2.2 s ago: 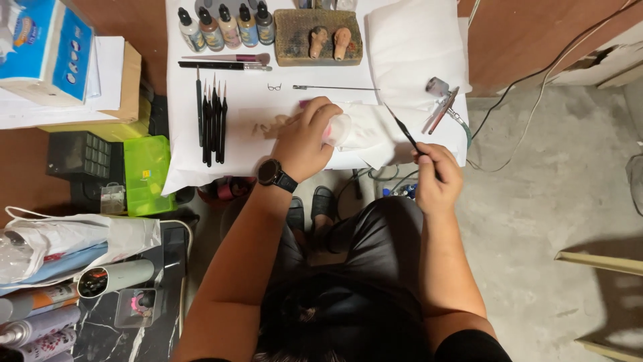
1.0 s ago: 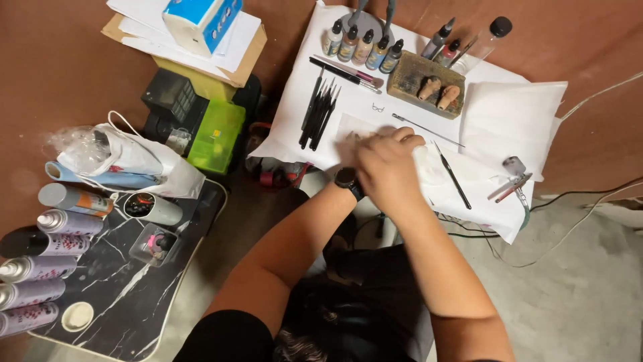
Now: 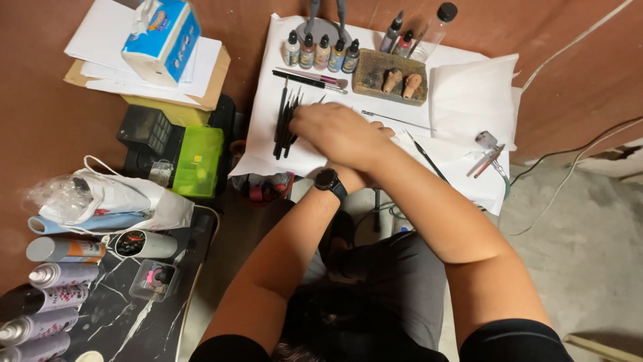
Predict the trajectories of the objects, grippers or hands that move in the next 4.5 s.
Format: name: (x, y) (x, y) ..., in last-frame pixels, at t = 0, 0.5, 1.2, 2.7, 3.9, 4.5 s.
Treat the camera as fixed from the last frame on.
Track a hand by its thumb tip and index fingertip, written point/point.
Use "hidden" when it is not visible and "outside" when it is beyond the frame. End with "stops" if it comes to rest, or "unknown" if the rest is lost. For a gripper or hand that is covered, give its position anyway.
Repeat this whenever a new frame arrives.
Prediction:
small clear plastic cup with pink paint: hidden (387, 152) (388, 152) (383, 145) (371, 133) (371, 133)
black fine detail paintbrush: (313, 111) (431, 164) (412, 164) (445, 175) (450, 140) (448, 141)
left hand: (384, 163)/(394, 132) (373, 162)/(391, 137) (372, 162)/(391, 138) (376, 158)/(382, 129) (378, 187)/(367, 199) (359, 184)/(361, 184)
right hand: (307, 133)/(302, 130) (444, 163)/(440, 161) (419, 168)/(414, 163) (454, 191)/(453, 185) (458, 160)/(458, 153) (455, 166)/(454, 156)

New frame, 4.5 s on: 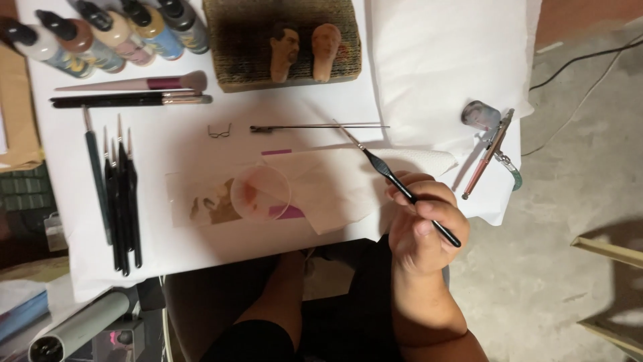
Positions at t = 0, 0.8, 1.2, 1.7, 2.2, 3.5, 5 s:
small clear plastic cup with pink paint: (261, 193) (261, 193) (261, 193) (261, 193) (267, 198) (304, 199) (305, 202)
black fine detail paintbrush: hidden (206, 315) (290, 139) (296, 134) stops
black fine detail paintbrush: (400, 186) (430, 156) (426, 156) (422, 153) (416, 157) (350, 219) (346, 231)
left hand: (305, 193)/(312, 183) (160, 289)/(174, 268) (236, 117)/(246, 110) (196, 217)/(171, 153) (286, 236)/(230, 171) (291, 226)/(297, 191) (289, 228)/(295, 196)
right hand: (420, 224)/(416, 206) (441, 180)/(442, 165) (441, 177)/(443, 162) (440, 176)/(441, 159) (430, 172)/(435, 162) (360, 217)/(351, 216) (351, 232)/(344, 227)

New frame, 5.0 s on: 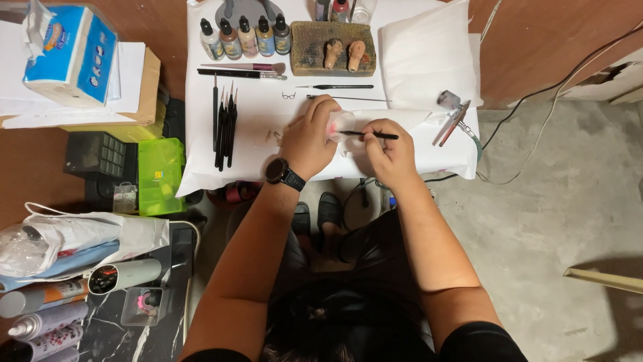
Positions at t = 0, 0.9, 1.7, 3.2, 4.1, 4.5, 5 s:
black fine detail paintbrush: (366, 134) (368, 132) (365, 131) (365, 130) (368, 128) (393, 126) (398, 149)
right hand: (369, 133)/(365, 132) (374, 126)/(368, 129) (368, 129)/(363, 134) (371, 130)/(365, 127) (374, 130)/(366, 128) (400, 125)/(391, 125) (405, 156)/(402, 151)

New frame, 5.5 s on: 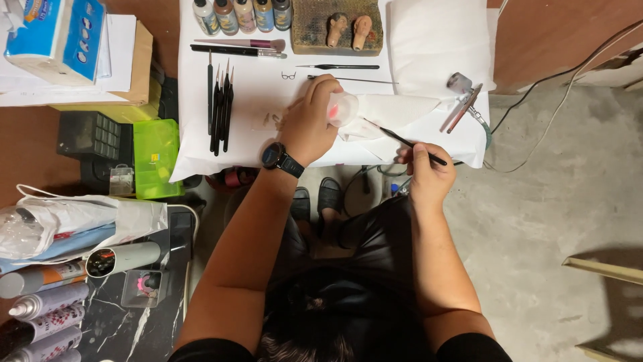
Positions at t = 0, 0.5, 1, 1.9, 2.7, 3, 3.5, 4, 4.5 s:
small clear plastic cup with pink paint: (342, 109) (341, 107) (342, 109) (340, 105) (297, 97) stops
left hand: (325, 123)/(338, 91) (325, 122)/(338, 90) (328, 122)/(339, 90) (333, 119)/(333, 84) (356, 161)/(352, 148) (366, 152)/(359, 128) (369, 147)/(360, 123) stops
right hand: (417, 145)/(412, 146) (420, 145)/(416, 146) (404, 141)/(400, 137) (427, 125)/(414, 131) (422, 141)/(412, 141) (420, 142)/(411, 142) (406, 155)/(413, 150) (409, 157)/(415, 156) (411, 158)/(416, 156)

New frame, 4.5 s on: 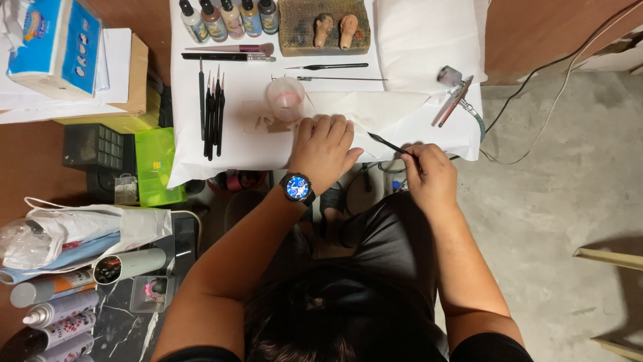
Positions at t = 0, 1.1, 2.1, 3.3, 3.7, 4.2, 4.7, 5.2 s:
black fine detail paintbrush: (394, 148) (405, 150) (391, 151) (347, 66) (342, 64) (336, 63) stops
black fine detail paintbrush: hidden hidden (221, 116) (221, 116) (221, 116) (228, 113) (223, 118) (385, 85)
left hand: (360, 145)/(348, 122) (360, 153)/(344, 124) (359, 154)/(345, 122) (352, 159)/(343, 129) (347, 161)/(337, 137) (338, 158)/(325, 131) (349, 157)/(334, 126) (318, 136)/(312, 125)
right hand: (403, 154)/(408, 153) (418, 159)/(423, 156) (404, 162)/(408, 159) (367, 73)/(363, 63) (300, 87)/(294, 82) (229, 127)/(227, 128) (229, 122)/(223, 120) (407, 82)/(400, 90)

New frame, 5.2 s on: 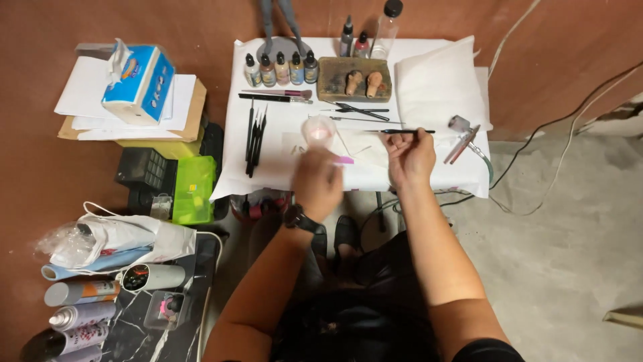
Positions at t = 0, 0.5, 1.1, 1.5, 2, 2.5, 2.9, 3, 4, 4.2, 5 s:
small clear plastic cup with pink paint: (318, 133) (331, 128) (349, 125) (358, 137) (358, 140) stops
black fine detail paintbrush: (400, 131) (404, 133) (406, 139) (413, 144) (383, 143) (384, 142) (389, 137) (390, 135) (386, 136) (384, 139) (385, 144)
left hand: (341, 168)/(336, 158) (339, 144)/(323, 110) (354, 143)/(344, 110) (351, 147)/(359, 121) (350, 150)/(360, 126) stops
right hand: (419, 129)/(413, 136) (422, 129)/(416, 133) (420, 131)/(415, 135) (419, 142)/(417, 140) (382, 145)/(379, 142) (383, 143)/(379, 143) (389, 135)/(384, 138) (389, 134)/(384, 136) (383, 136)/(379, 140) (384, 137)/(380, 140) (387, 144)/(382, 143)

